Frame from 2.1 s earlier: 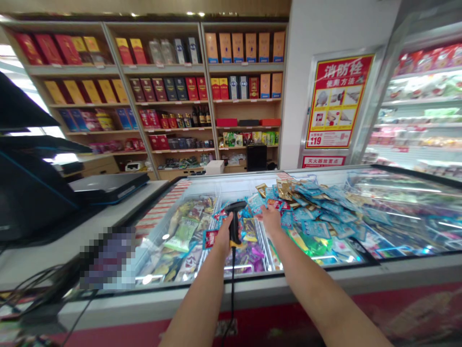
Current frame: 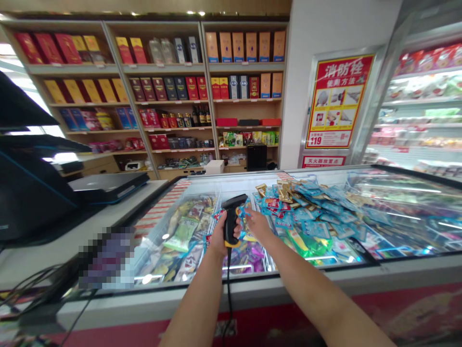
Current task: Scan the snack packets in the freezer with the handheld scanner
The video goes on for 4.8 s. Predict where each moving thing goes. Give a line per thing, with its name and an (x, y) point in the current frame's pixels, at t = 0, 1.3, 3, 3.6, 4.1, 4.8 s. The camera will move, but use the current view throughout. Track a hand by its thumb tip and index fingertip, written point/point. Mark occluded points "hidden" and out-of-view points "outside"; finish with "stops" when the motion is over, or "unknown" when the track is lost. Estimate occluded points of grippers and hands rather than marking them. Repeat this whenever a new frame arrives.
black and yellow handheld barcode scanner: (231, 216) (220, 214) (224, 214) (224, 215) (229, 217) (230, 217)
blue and red snack packet: (209, 240) hidden (245, 217) (247, 215) (249, 212) (249, 208)
left hand: (228, 211)/(238, 213) (216, 212)/(226, 211) (221, 211)/(231, 211) (222, 211)/(231, 212) (226, 211)/(234, 217) (227, 212)/(235, 216)
right hand: (246, 214)/(242, 209) (236, 238)/(226, 230) (243, 215)/(247, 211) (256, 215)/(251, 212) (254, 217)/(254, 204) (257, 207)/(255, 203)

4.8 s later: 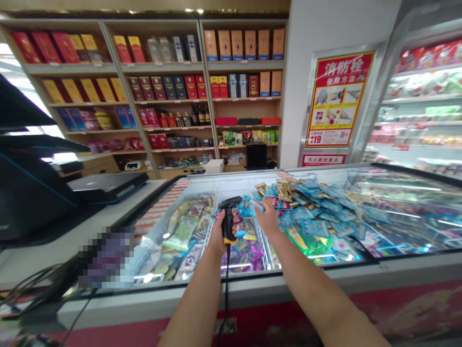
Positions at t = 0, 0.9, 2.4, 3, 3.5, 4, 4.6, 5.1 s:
blue and red snack packet: (248, 207) (252, 206) (253, 206) (263, 200) (267, 205) (270, 204) (274, 203) (274, 203)
right hand: (256, 206)/(254, 203) (255, 209)/(255, 206) (254, 209)/(255, 206) (266, 201)/(263, 198) (270, 209)/(270, 198) (266, 207)/(260, 201) (234, 230)/(235, 216) (239, 222)/(244, 222)

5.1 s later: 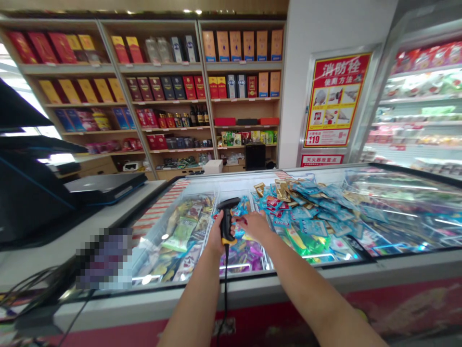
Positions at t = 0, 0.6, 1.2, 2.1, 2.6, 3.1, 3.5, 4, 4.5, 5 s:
blue and red snack packet: (241, 223) (251, 208) (251, 205) (251, 205) (264, 203) (265, 205) (265, 205) (268, 203) stops
right hand: (238, 222)/(243, 222) (256, 207)/(255, 208) (257, 210)/(255, 205) (256, 210)/(255, 205) (271, 206)/(265, 195) (271, 208)/(268, 200) (272, 205)/(269, 200) (262, 208)/(257, 203) (248, 214)/(243, 211) (234, 222)/(231, 212)

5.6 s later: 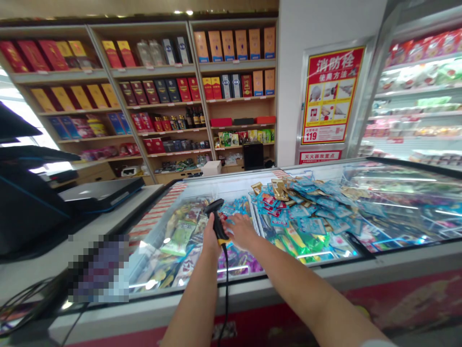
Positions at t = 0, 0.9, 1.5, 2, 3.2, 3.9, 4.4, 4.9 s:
blue and red snack packet: hidden (229, 229) (230, 228) (243, 210) (243, 208) (248, 208) (246, 208) (243, 211)
right hand: (226, 232)/(222, 225) (226, 229)/(228, 223) (228, 231)/(225, 225) (247, 212)/(247, 208) (247, 211)/(249, 205) (257, 204)/(256, 200) (254, 205)/(254, 201) (244, 215)/(247, 208)

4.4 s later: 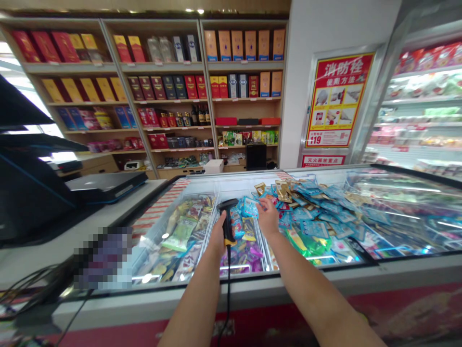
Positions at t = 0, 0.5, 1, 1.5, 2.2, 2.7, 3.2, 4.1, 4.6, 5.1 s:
right hand: (258, 204)/(258, 200) (247, 214)/(250, 207) (249, 213)/(249, 212) (255, 209)/(255, 207) (256, 213)/(259, 203) stops

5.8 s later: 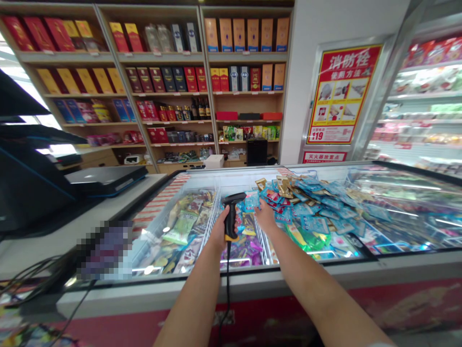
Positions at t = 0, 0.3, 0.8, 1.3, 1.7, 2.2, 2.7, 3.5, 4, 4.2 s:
black and yellow handheld barcode scanner: (232, 212) (232, 212) (230, 212) (230, 212) (226, 211) (224, 210) stops
blue and red snack packet: (251, 200) (251, 201) (267, 196) (266, 198) (265, 199) (270, 195) stops
left hand: (230, 206)/(237, 211) (230, 207)/(238, 213) (227, 207)/(235, 212) (227, 206)/(235, 211) (223, 206)/(231, 209) (222, 206)/(230, 210) stops
right hand: (256, 207)/(258, 199) (256, 207)/(257, 198) (272, 193)/(271, 187) unknown

